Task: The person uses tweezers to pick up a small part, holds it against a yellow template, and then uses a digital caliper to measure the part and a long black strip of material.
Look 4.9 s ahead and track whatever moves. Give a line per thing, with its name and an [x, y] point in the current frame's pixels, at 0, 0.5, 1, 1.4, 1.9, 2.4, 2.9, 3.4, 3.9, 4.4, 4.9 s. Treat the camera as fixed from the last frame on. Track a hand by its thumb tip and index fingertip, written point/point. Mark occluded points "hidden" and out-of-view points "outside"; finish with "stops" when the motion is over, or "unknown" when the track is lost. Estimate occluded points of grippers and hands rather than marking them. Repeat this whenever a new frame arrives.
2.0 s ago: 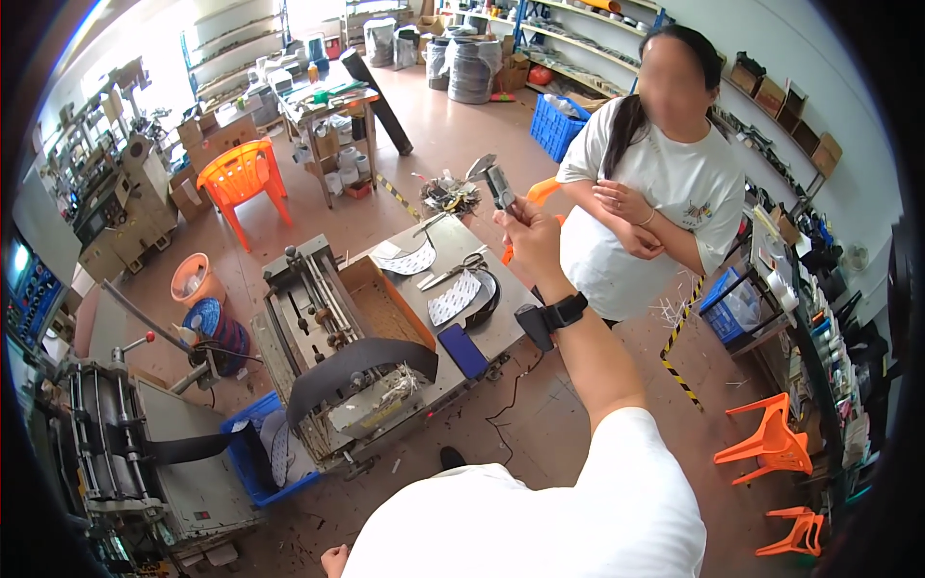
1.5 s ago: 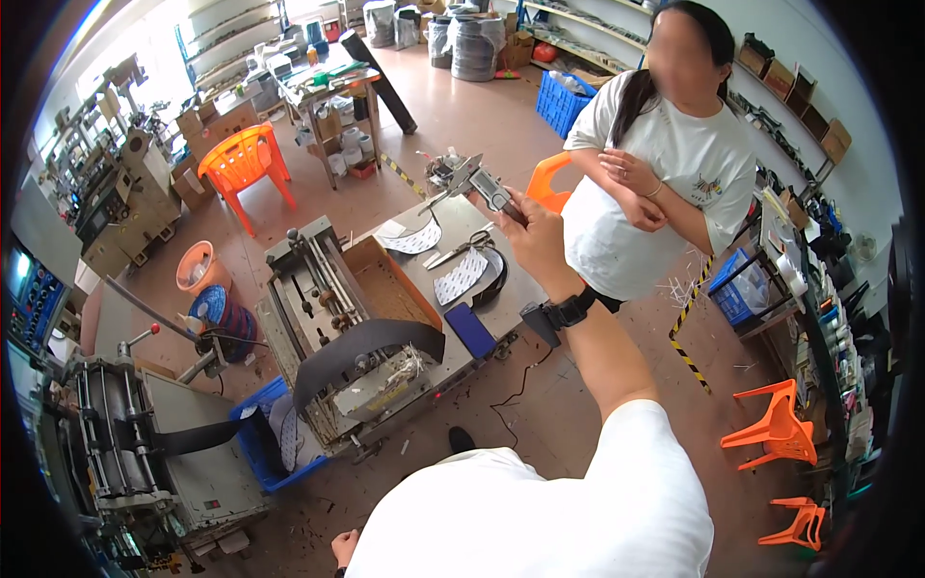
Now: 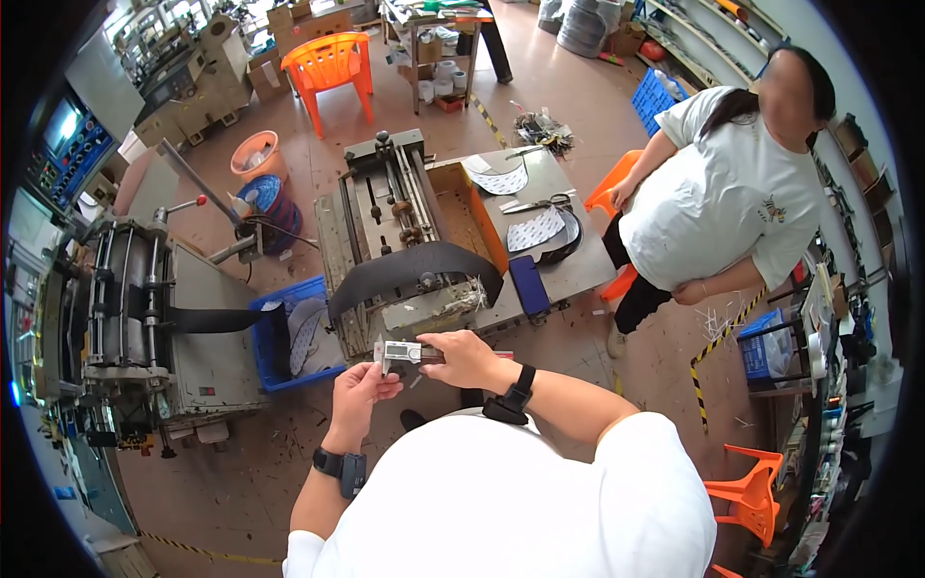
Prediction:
digital caliper: [406, 351] [402, 359] [367, 381] [372, 394] [375, 389] [401, 370] [414, 369] [411, 362] [409, 342] [415, 337] [466, 313]
small thin part: [379, 364] hidden hidden hidden [356, 405] [379, 384] [392, 381] [389, 370] [384, 347] [391, 343] [395, 355]
left hand: [375, 363]/[387, 370] [387, 373]/[395, 375] [356, 399]/[366, 401] [359, 412]/[369, 413] [358, 405]/[366, 408] [382, 387]/[389, 391] [397, 384]/[403, 388] [392, 373]/[396, 374] [381, 348]/[384, 347] [385, 344]/[384, 342] [381, 361]/[384, 361]
right hand: [427, 369]/[421, 339] [413, 375]/[420, 347] [374, 394]/[384, 366] [374, 406]/[392, 384] [385, 402]/[393, 373] [412, 386]/[426, 359] [426, 381]/[434, 357] [424, 376]/[429, 342] [419, 362]/[426, 330] [424, 358]/[429, 325] [469, 334]/[478, 311]

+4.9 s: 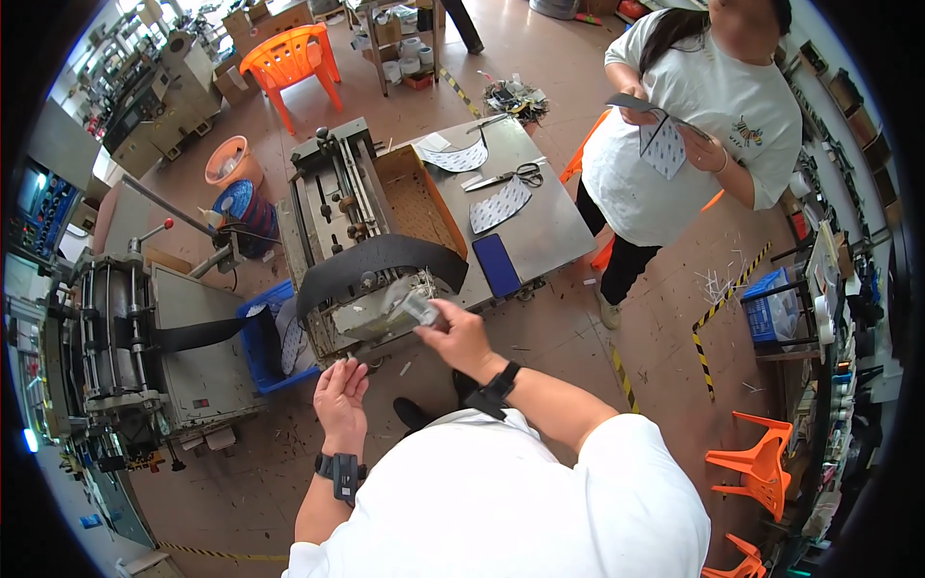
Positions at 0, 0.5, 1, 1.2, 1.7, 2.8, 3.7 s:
digital caliper: [418, 308] [544, 262] [541, 253] [538, 251] [529, 244] hidden hidden
small thin part: [350, 357] [337, 422] hidden hidden hidden hidden hidden
left hand: [336, 364]/[340, 363] [335, 421]/[343, 423] [346, 480]/[348, 483] [355, 483]/[356, 486] [366, 496]/[366, 499] [400, 524]/[405, 526] outside
right hand: [421, 330]/[431, 304] [540, 275]/[550, 268] [535, 264]/[546, 270] [531, 261]/[544, 270] [528, 259]/[539, 259] [490, 317]/[490, 309] [349, 455]/[352, 441]

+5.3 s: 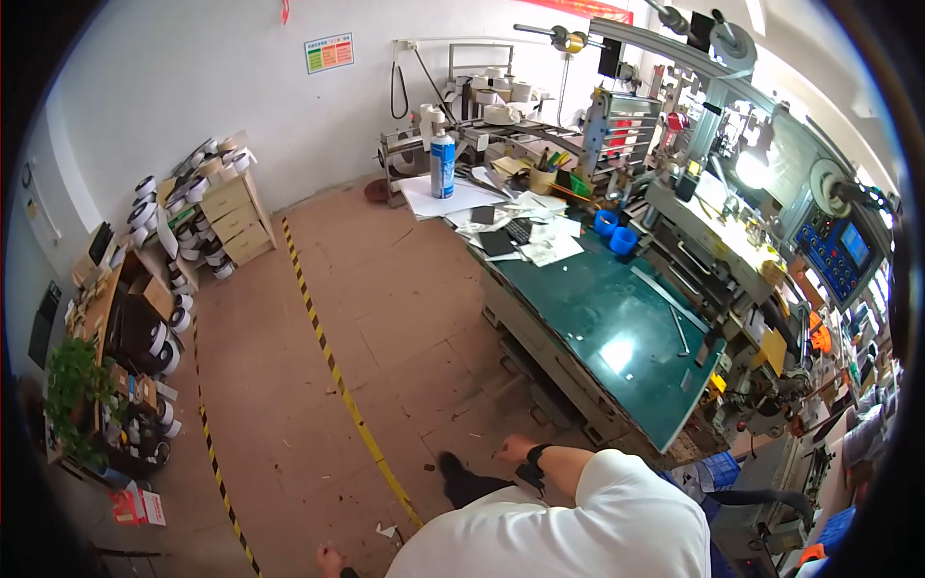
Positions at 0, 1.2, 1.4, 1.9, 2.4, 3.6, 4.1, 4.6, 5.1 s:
left hand: [333, 543]/[335, 542] [259, 360]/[260, 364] [276, 267]/[276, 273] [297, 226]/[295, 231] [302, 221]/[300, 225] [328, 170]/[326, 173] [338, 182]/[334, 183] [366, 171]/[366, 174] [377, 187]/[376, 189]
right hand: [495, 458]/[502, 451] [417, 299]/[427, 303] [415, 296]/[423, 304] [407, 244]/[412, 251] [390, 189]/[394, 194] [385, 174]/[389, 179] [357, 201]/[356, 209] [331, 228]/[328, 231] [298, 240]/[292, 242]

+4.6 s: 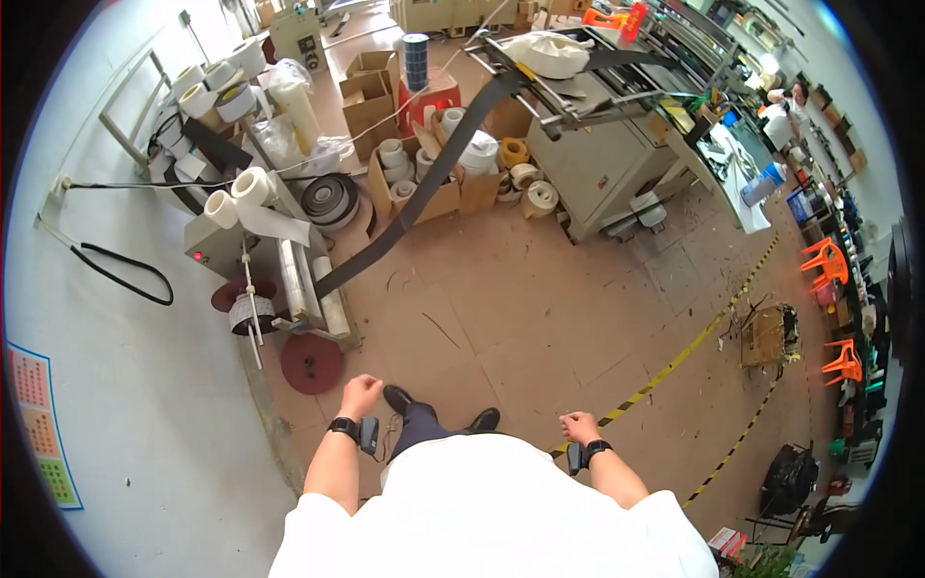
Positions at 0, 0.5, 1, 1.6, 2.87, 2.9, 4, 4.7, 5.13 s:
left hand: [375, 383]/[372, 386] [410, 362]/[404, 365] [482, 289]/[475, 292] [505, 278]/[500, 275] [703, 321]/[698, 320] [705, 319]/[700, 319] [730, 266]/[723, 265] [745, 216]/[739, 216] [733, 207]/[728, 209]
right hand: [557, 422]/[558, 427] [577, 471]/[576, 482] [610, 410]/[604, 419] [585, 433]/[580, 443] [731, 395]/[722, 400] [733, 391]/[725, 396] [758, 343]/[756, 349] [776, 285]/[774, 290] [766, 266]/[765, 271]

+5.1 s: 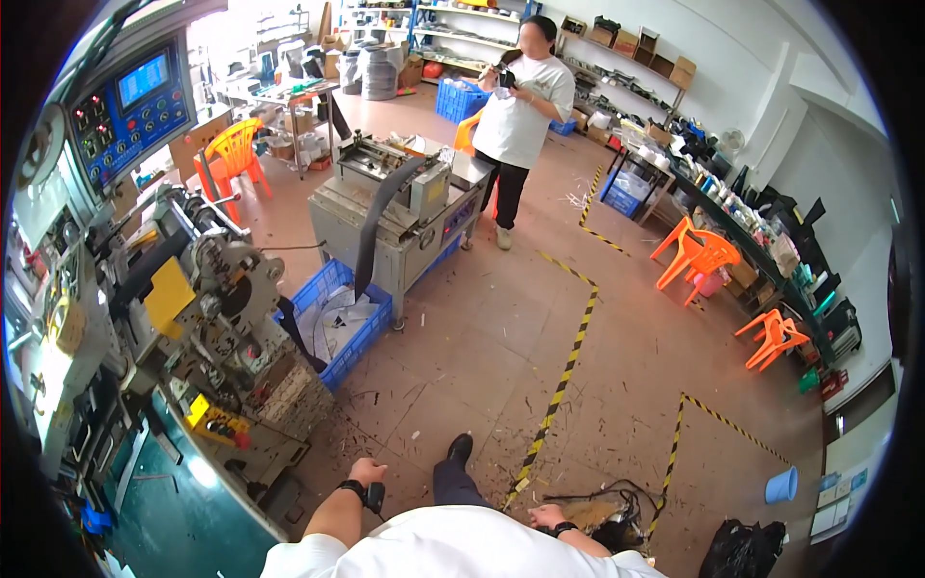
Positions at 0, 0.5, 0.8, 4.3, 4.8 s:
left hand: [386, 467]/[380, 472] [360, 418]/[354, 423] [362, 415]/[355, 421] unknown
right hand: [527, 510]/[528, 516] [534, 432]/[536, 440] [527, 415]/[530, 422] unknown

